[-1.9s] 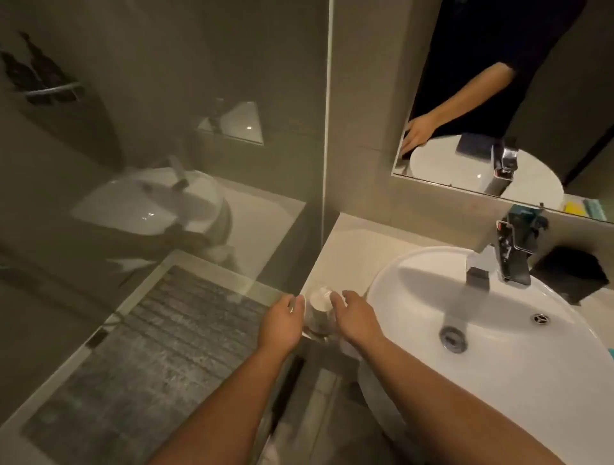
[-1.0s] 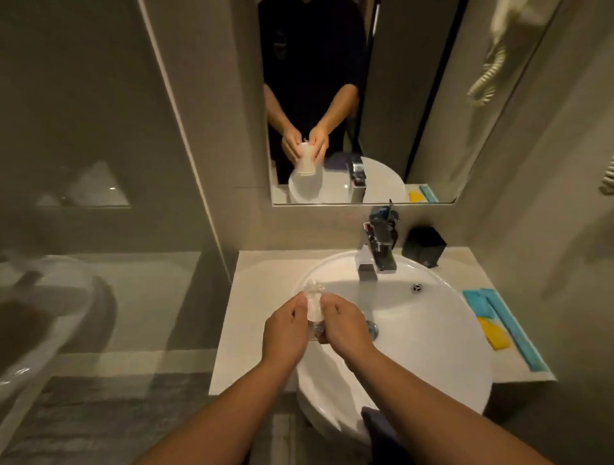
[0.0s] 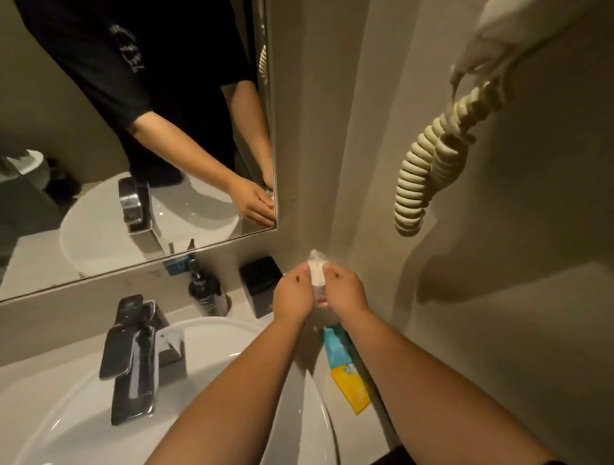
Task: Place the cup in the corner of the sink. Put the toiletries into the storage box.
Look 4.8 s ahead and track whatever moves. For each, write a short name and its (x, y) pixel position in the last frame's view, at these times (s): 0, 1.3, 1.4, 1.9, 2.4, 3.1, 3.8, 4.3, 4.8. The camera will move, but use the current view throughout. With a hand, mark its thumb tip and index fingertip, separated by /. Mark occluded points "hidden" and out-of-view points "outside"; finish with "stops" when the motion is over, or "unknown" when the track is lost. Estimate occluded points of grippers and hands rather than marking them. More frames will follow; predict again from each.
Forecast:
white wrapped cup: (318, 276) (314, 258) (313, 257) (316, 264) stops
small blue sachet: (336, 346) (336, 346) (336, 346) (336, 346) (341, 349) (292, 319) (256, 278) (255, 282) hidden
small yellow sachet: (351, 387) (351, 387) (351, 387) (351, 387) (344, 385) (310, 317) (265, 267) (260, 270) (258, 272)
left hand: (303, 269)/(315, 286) (304, 255)/(308, 264) (306, 256)/(309, 265) (317, 343)/(321, 337) (341, 348)/(324, 325) (294, 310)/(293, 308) (249, 261)/(253, 264) (247, 262)/(253, 266) (248, 268)/(246, 267)
right hand: (328, 266)/(316, 275) (321, 249)/(319, 269) (321, 248)/(319, 270) (358, 385)/(363, 391) (343, 382)/(359, 372) (313, 313)/(309, 305) (263, 260)/(265, 260) (262, 262)/(268, 264) (265, 261)/(275, 257)

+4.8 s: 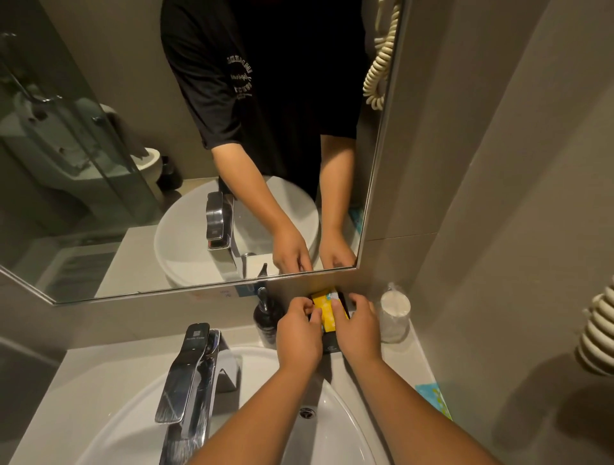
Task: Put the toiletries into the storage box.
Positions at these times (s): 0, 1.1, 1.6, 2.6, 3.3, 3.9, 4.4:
small yellow sachet: (327, 311) (326, 323) (326, 323) (326, 323) hidden hidden hidden
long blue toiletry packet: (435, 401) (445, 434) outside (331, 273) (326, 297) (318, 291) (318, 291)
left hand: (317, 306)/(315, 304) (424, 450)/(428, 460) (412, 439)/(415, 439) (321, 274)/(326, 268) (319, 303)/(324, 303) (319, 320)/(309, 309) (423, 455)/(410, 450)
right hand: (336, 300)/(347, 295) outside/(442, 450) outside/(437, 452) (334, 282)/(335, 288) (330, 311)/(343, 326) (372, 342)/(370, 342) outside

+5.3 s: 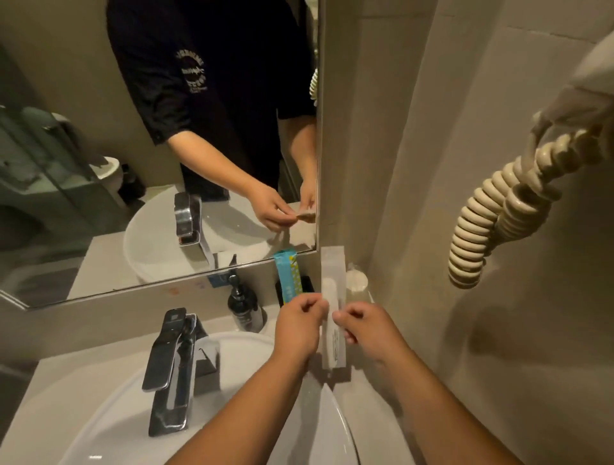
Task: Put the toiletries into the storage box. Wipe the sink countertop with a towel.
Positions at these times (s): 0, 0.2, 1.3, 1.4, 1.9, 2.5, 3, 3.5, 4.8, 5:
long white translucent packet: (333, 307) (294, 256) (295, 277) (294, 275) (296, 283) stops
dark purple towel: hidden hidden hidden hidden hidden outside outside outside outside (22, 358)
left hand: (324, 303)/(330, 305) (287, 265)/(293, 264) (286, 297)/(283, 294) (285, 297)/(277, 291) (293, 379)/(278, 338) outside outside outside outside outside/(6, 364)
right hand: (333, 313)/(338, 329) (299, 270)/(301, 280) (294, 300)/(303, 297) (296, 298)/(306, 287) (310, 365)/(317, 323) outside outside outside (76, 410)/(112, 366) (61, 410)/(106, 384)

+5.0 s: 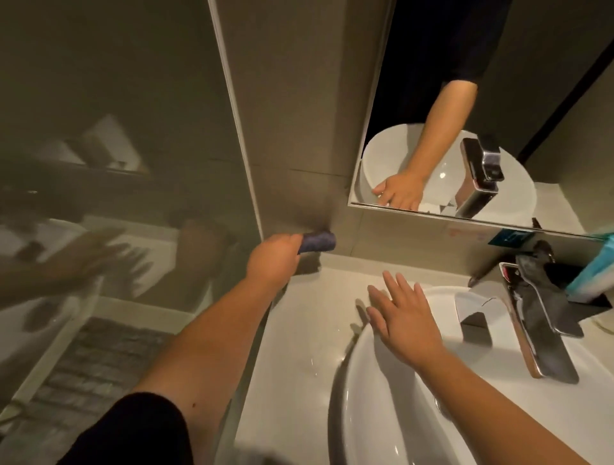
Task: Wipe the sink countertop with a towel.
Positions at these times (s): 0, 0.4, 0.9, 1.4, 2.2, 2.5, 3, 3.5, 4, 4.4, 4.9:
dark purple towel: (315, 243) (314, 266) (308, 301) outside (338, 256) (340, 276) (316, 400) outside (270, 268) (366, 277) (328, 352)
left hand: (292, 250)/(299, 242) (299, 277)/(310, 260) (292, 320)/(303, 292) outside (320, 263)/(325, 241) (325, 287)/(341, 267) (301, 427)/(324, 395) outside (270, 285)/(273, 271) (347, 288)/(371, 271) (308, 368)/(335, 347)
right hand: (370, 302)/(371, 293) (373, 303)/(372, 297) (377, 306)/(375, 302) (381, 309)/(384, 313) (381, 308)/(384, 316) (380, 308)/(383, 314) (382, 310)/(384, 314) (383, 312)/(382, 316) (383, 311)/(383, 319) (379, 312)/(382, 315) (382, 310)/(380, 313)

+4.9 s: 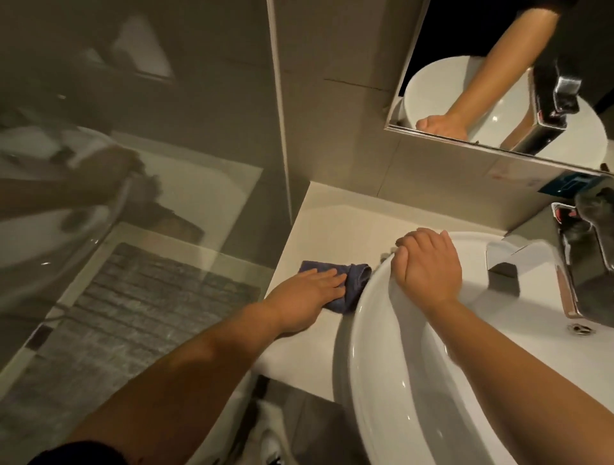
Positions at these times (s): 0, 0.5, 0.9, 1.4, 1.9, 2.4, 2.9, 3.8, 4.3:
dark purple towel: (342, 284) (307, 388) outside outside (534, 455) outside outside outside outside
left hand: (320, 296)/(350, 280) (286, 412)/(311, 381) outside outside outside/(510, 453) outside/(605, 397) outside outside outside/(477, 460)
right hand: (405, 247)/(402, 253) (388, 267)/(396, 246) (384, 417)/(377, 432) outside outside outside outside outside outside

